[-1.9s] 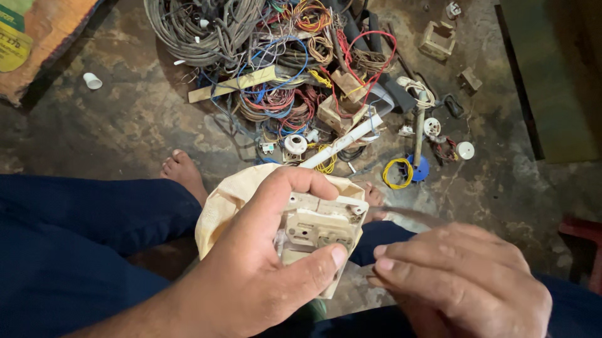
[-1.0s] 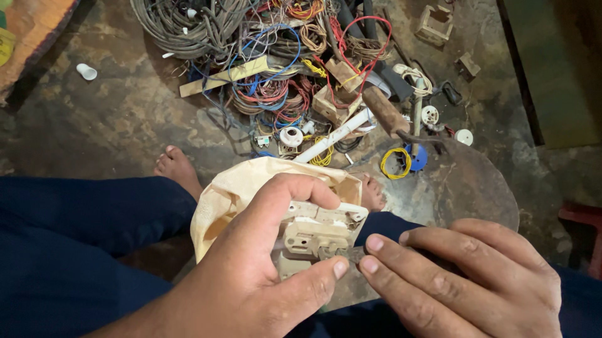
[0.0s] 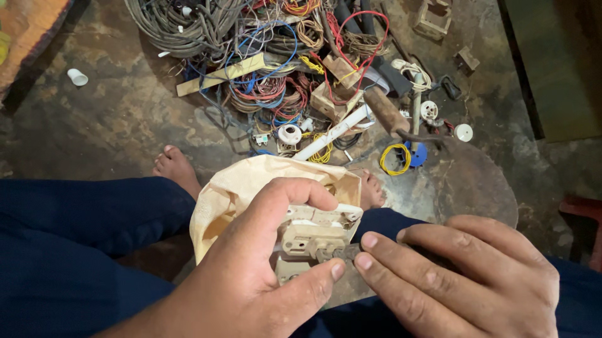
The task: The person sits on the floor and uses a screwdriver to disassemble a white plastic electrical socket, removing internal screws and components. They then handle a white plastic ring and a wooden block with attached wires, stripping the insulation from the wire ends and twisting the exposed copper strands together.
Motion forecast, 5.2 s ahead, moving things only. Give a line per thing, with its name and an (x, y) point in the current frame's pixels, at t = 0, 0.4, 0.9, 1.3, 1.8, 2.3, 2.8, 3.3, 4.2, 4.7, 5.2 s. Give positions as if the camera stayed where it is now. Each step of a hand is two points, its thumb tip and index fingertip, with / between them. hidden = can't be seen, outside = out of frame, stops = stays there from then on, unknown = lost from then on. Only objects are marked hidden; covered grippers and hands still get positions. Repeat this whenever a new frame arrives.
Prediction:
white electrical socket: (315, 240) (320, 242) (318, 247) (314, 242) (307, 235) (327, 246) (281, 206) hidden hidden hidden hidden
sickle with wooden handle: (468, 174) (479, 168) (425, 193) (412, 256) (390, 244) (384, 238) (429, 206) (440, 207) (404, 191) (370, 169) (370, 169)
cream sack: (235, 202) (235, 202) (235, 202) (235, 202) (235, 202) (235, 202) (235, 202) (235, 202) (266, 230) (267, 227) (252, 227)
white plastic lamp holder ring: (290, 134) (290, 134) (290, 134) (290, 134) (290, 134) (290, 134) (290, 134) (290, 134) (290, 134) (290, 134) (279, 141)
left hand: (335, 275)/(338, 212) (330, 277)/(332, 216) (342, 280)/(311, 242) (340, 272)/(311, 235) (333, 261)/(313, 218) (347, 283)/(329, 248) (281, 225)/(287, 190) (282, 227)/(279, 220) (227, 205)/(219, 191) (236, 215)/(234, 203) (239, 218)/(235, 205)
right hand: (381, 278)/(367, 255) (383, 269)/(371, 250) (381, 263)/(372, 241) (369, 247)/(380, 234) (362, 251)/(355, 214) (358, 244)/(351, 221) (461, 187)/(446, 153) (441, 159)/(435, 151) (448, 179)/(442, 171) (324, 148)/(325, 143) (290, 159)/(293, 147)

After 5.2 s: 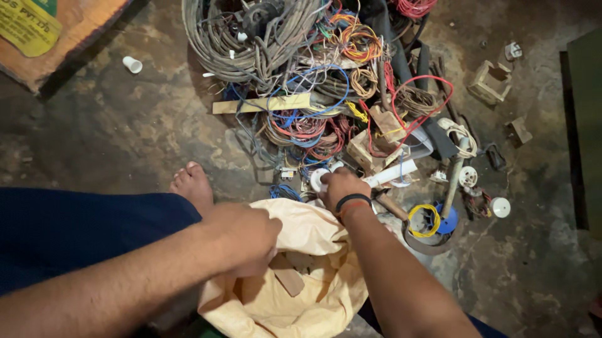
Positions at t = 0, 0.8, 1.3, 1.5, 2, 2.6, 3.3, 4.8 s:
white plastic lamp holder ring: (320, 179) (371, 180) (398, 181) (400, 192) (373, 250) outside (365, 337) outside
white round lamp holder base: hidden (284, 205) (297, 202) (309, 202) (329, 221) (329, 255) (337, 263) hidden
left hand: (267, 253)/(264, 236) (303, 183)/(293, 203) (319, 182)/(304, 199) (326, 178)/(322, 198) (327, 187)/(359, 221) (325, 221)/(360, 236) (315, 242)/(371, 232) (366, 307)/(366, 225)
right hand: (319, 193)/(324, 181) (402, 190)/(409, 192) (394, 186)/(398, 185) (408, 181)/(401, 187) (381, 233)/(361, 199) (345, 303)/(359, 225) (344, 308)/(354, 223) (418, 263)/(357, 222)

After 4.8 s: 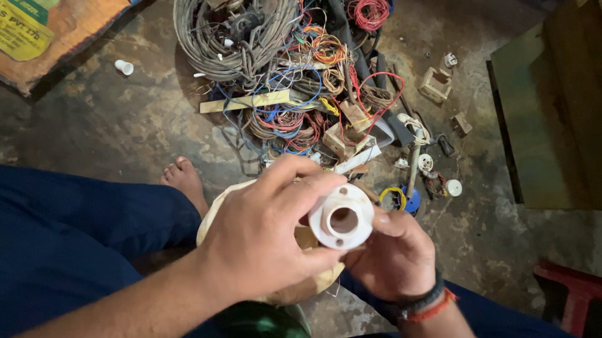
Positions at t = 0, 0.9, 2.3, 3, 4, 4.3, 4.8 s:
white plastic lamp holder ring: (342, 218) (348, 203) (340, 203) (351, 208) (348, 229) stops
left hand: (343, 248)/(340, 180) (333, 210)/(342, 181) (316, 195)/(330, 186) (335, 215)/(342, 190) (337, 220)/(344, 205) (334, 217)/(342, 209) (337, 256)/(352, 190)
right hand: (383, 215)/(335, 191) (348, 234)/(352, 184) (361, 215)/(344, 187) (343, 234)/(342, 187) (338, 239)/(332, 224) (338, 235)/(330, 225) (345, 229)/(332, 221)

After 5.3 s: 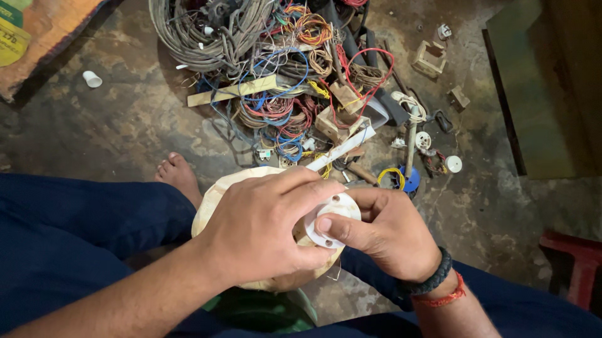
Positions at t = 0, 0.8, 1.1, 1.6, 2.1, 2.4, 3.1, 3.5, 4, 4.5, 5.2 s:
cream sack: (271, 235) (271, 235) (271, 235) (277, 228) (278, 232) (282, 220) (277, 224) (281, 218) (289, 208) (285, 211) (285, 211)
white plastic lamp holder ring: (333, 220) (333, 219) (327, 208) (287, 236) (287, 251) (286, 248) hidden hidden hidden hidden (245, 211)
wooden box with white plate: (337, 124) (337, 124) (337, 124) (337, 124) (337, 124) (337, 124) (337, 124) (337, 124) (341, 117) (339, 132) (342, 222)
left hand: (327, 248)/(335, 190) (326, 247)/(346, 187) (325, 238)/(335, 179) (268, 231)/(270, 159) (251, 227)/(258, 160) (249, 171)/(255, 146) (281, 222)/(291, 185) (279, 241)/(282, 209) (288, 230)/(289, 208) (301, 180)/(288, 131) (329, 252)/(336, 206)
right hand: (326, 224)/(317, 213) (329, 220)/(317, 211) (340, 205)/(321, 202) (286, 253)/(284, 226) (287, 272)/(291, 247) (287, 267)/(295, 247) (290, 257)/(288, 242) (331, 163)/(332, 170) (332, 139)/(337, 131) (372, 138)/(347, 140) (378, 208)/(342, 209)

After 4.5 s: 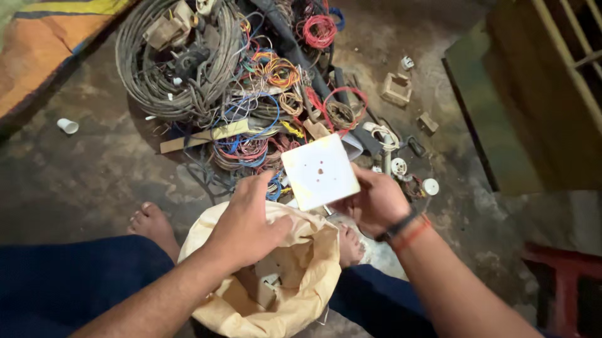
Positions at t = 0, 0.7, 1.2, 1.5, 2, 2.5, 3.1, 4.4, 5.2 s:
wooden box with white plate: (320, 172) (307, 280) (324, 257) (325, 261) (320, 266) (317, 254) (328, 241) (112, 183) (64, 175)
left hand: (288, 218)/(271, 170) (316, 302)/(323, 248) (308, 256)/(311, 227) (297, 265)/(312, 241) (287, 269)/(309, 252) (286, 248)/(305, 231) (302, 257)/(306, 215) (104, 183)/(107, 179) (225, 122)/(221, 114)
right hand: (356, 168)/(332, 172) (362, 249)/(328, 252) (342, 260)/(349, 213) (349, 250)/(346, 212) (354, 256)/(340, 223) (354, 245)/(337, 213) (352, 258)/(348, 212) (316, 299)/(308, 256) (317, 243)/(314, 228)

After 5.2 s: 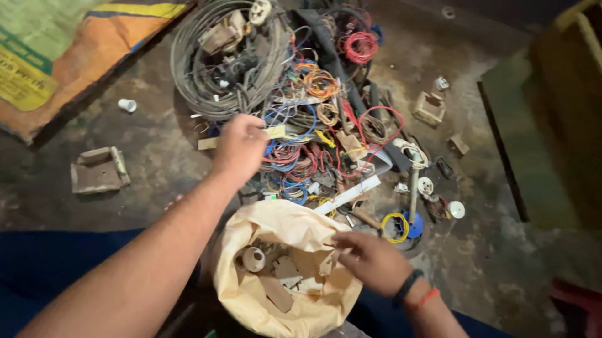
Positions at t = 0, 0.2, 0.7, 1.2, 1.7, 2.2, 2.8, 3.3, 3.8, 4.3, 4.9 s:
wooden box with red and yellow wires: (351, 146) (351, 146) (357, 143) (358, 150) (375, 165) (378, 187) (350, 243) (333, 212) (321, 209) (297, 198) (260, 163)
left hand: (260, 132)/(257, 124) (304, 200)/(306, 184) (257, 234)/(259, 219) (276, 246)/(276, 233) (279, 227)/(280, 215) (314, 222)/(312, 202) (319, 255)/(334, 181) (335, 255)/(316, 165) (319, 251)/(306, 163) (266, 198)/(316, 187) (224, 157)/(280, 143)
right hand: (338, 257)/(335, 242) (368, 214)/(364, 214) (359, 163)/(376, 148) (353, 170)/(362, 164) (395, 156)/(391, 165) (415, 190)/(400, 195) (396, 240)/(367, 250) (394, 227)/(340, 216) (375, 251)/(363, 213) (420, 256)/(405, 255) (486, 210)/(460, 206)

